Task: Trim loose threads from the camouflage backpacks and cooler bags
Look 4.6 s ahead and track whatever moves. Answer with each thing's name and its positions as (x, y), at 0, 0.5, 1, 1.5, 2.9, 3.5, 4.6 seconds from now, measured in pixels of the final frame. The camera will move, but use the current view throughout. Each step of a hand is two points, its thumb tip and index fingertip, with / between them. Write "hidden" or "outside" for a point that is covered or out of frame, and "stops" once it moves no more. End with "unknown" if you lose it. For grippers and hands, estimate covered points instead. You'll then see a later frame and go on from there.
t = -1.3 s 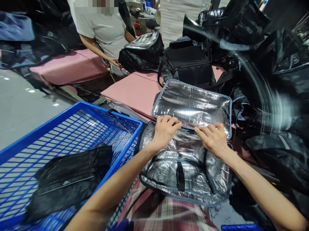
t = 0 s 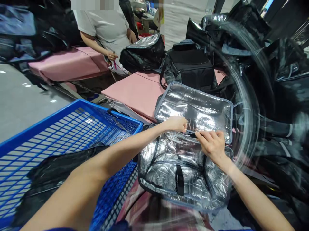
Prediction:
small black thread snips: (195, 134) (193, 135) (194, 134) (192, 134) (180, 133) (178, 132) (188, 141)
left hand: (183, 131)/(183, 133) (181, 131)/(181, 133) (181, 132)/(181, 130) (183, 132)/(181, 133) (166, 133)/(170, 132) (169, 130)/(171, 131) (173, 139)/(173, 141)
right hand: (202, 136)/(196, 132) (198, 135)/(194, 133) (199, 135)/(195, 132) (195, 135)/(192, 133) (182, 133)/(181, 131) (185, 132)/(179, 130) (192, 143)/(189, 140)

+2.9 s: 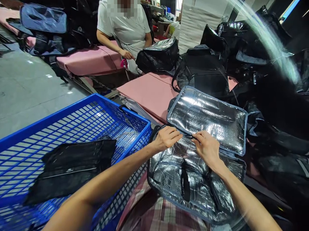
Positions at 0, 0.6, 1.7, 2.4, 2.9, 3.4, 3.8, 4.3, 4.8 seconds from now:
small black thread snips: (193, 138) (192, 137) (200, 147) (218, 157) (215, 152) (212, 150) (217, 153) (218, 155) (213, 152)
left hand: (179, 137)/(182, 136) (181, 133)/(182, 134) (185, 144)/(185, 145) (203, 147)/(201, 149) (203, 147)/(202, 149) (202, 146)/(202, 148) (202, 146)/(202, 149) (204, 145)/(203, 149) (205, 146)/(205, 149)
right hand: (195, 138)/(193, 136) (198, 138)/(193, 135) (204, 150)/(202, 147) (220, 160)/(217, 155) (217, 154)/(215, 151) (213, 152)/(210, 149) (218, 155)/(215, 152) (220, 157)/(217, 153) (216, 154)/(214, 152)

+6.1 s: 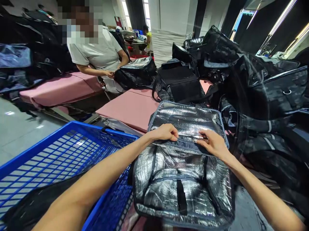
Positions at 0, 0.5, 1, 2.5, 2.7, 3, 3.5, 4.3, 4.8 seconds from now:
small black thread snips: (202, 138) (199, 142) (200, 144) (201, 146) (202, 146) (200, 145) (199, 144) (198, 144) (197, 142)
right hand: (197, 141)/(197, 134) (202, 142)/(200, 140) (203, 143)/(202, 141) (205, 146)/(203, 144) (207, 146)/(205, 144) (204, 144)/(201, 142) (204, 144)/(200, 143) (201, 142)/(200, 143) (199, 141)/(198, 140)

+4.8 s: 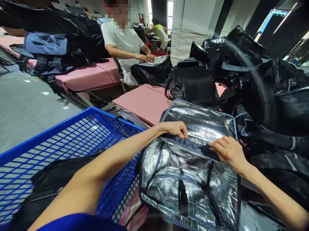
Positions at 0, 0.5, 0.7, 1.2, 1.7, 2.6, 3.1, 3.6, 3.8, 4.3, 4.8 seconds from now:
camouflage cooler backpack with foil lining: (192, 167) (194, 162) (193, 161) (196, 165) (196, 162) (196, 160) (199, 162) stops
small black thread snips: (208, 147) (211, 143) (207, 150) (199, 152) (209, 153) (219, 150) (214, 153) (217, 153) (212, 151) (210, 150) (215, 150)
left hand: (182, 138)/(187, 141) (167, 122)/(168, 123) (156, 123)/(152, 132) (166, 133)/(159, 138) (169, 133)/(162, 137) (201, 146)/(200, 149) (205, 146)/(204, 150) (201, 146)/(199, 148) (199, 146)/(197, 149) (197, 144)/(196, 147) (172, 120)/(173, 120)
right hand: (210, 146)/(209, 145) (209, 145)/(208, 137) (210, 148)/(204, 142) (203, 155)/(196, 151) (213, 157)/(207, 153) (219, 154)/(220, 147) (216, 157)/(215, 154) (217, 153)/(216, 153) (213, 152)/(213, 151) (211, 150)/(210, 150) (212, 150)/(211, 149)

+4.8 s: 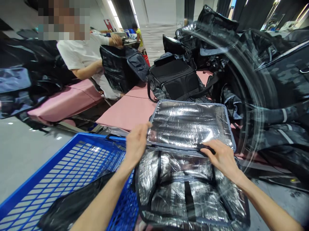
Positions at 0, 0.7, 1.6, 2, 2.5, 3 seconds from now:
camouflage cooler backpack with foil lining: (191, 167) (190, 156) (182, 146) (174, 145) (170, 148) (169, 149)
small black thread snips: (206, 148) (213, 149) (205, 136) (163, 123) (150, 125) (145, 131)
left hand: (150, 129)/(154, 129) (152, 130)/(150, 125) (148, 132)/(147, 131) (144, 134)/(149, 131) (144, 138)/(149, 136) (140, 139)/(148, 137)
right hand: (202, 148)/(202, 147) (211, 150)/(210, 146) (198, 136)/(200, 133) (160, 125)/(163, 124) (146, 125)/(154, 125) (146, 128)/(149, 131)

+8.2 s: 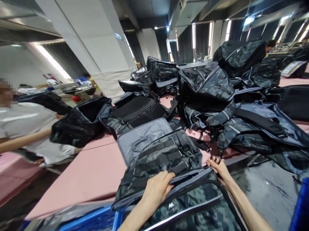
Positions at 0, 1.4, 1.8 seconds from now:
camouflage cooler backpack with foil lining: (171, 183) (162, 205) (163, 193)
small black thread snips: (214, 160) (207, 156) (202, 150)
left hand: (169, 178)/(173, 173) (108, 205)/(112, 201) (152, 170)/(156, 167)
right hand: (208, 156)/(206, 158) (198, 160)/(199, 156) (193, 152)/(195, 153)

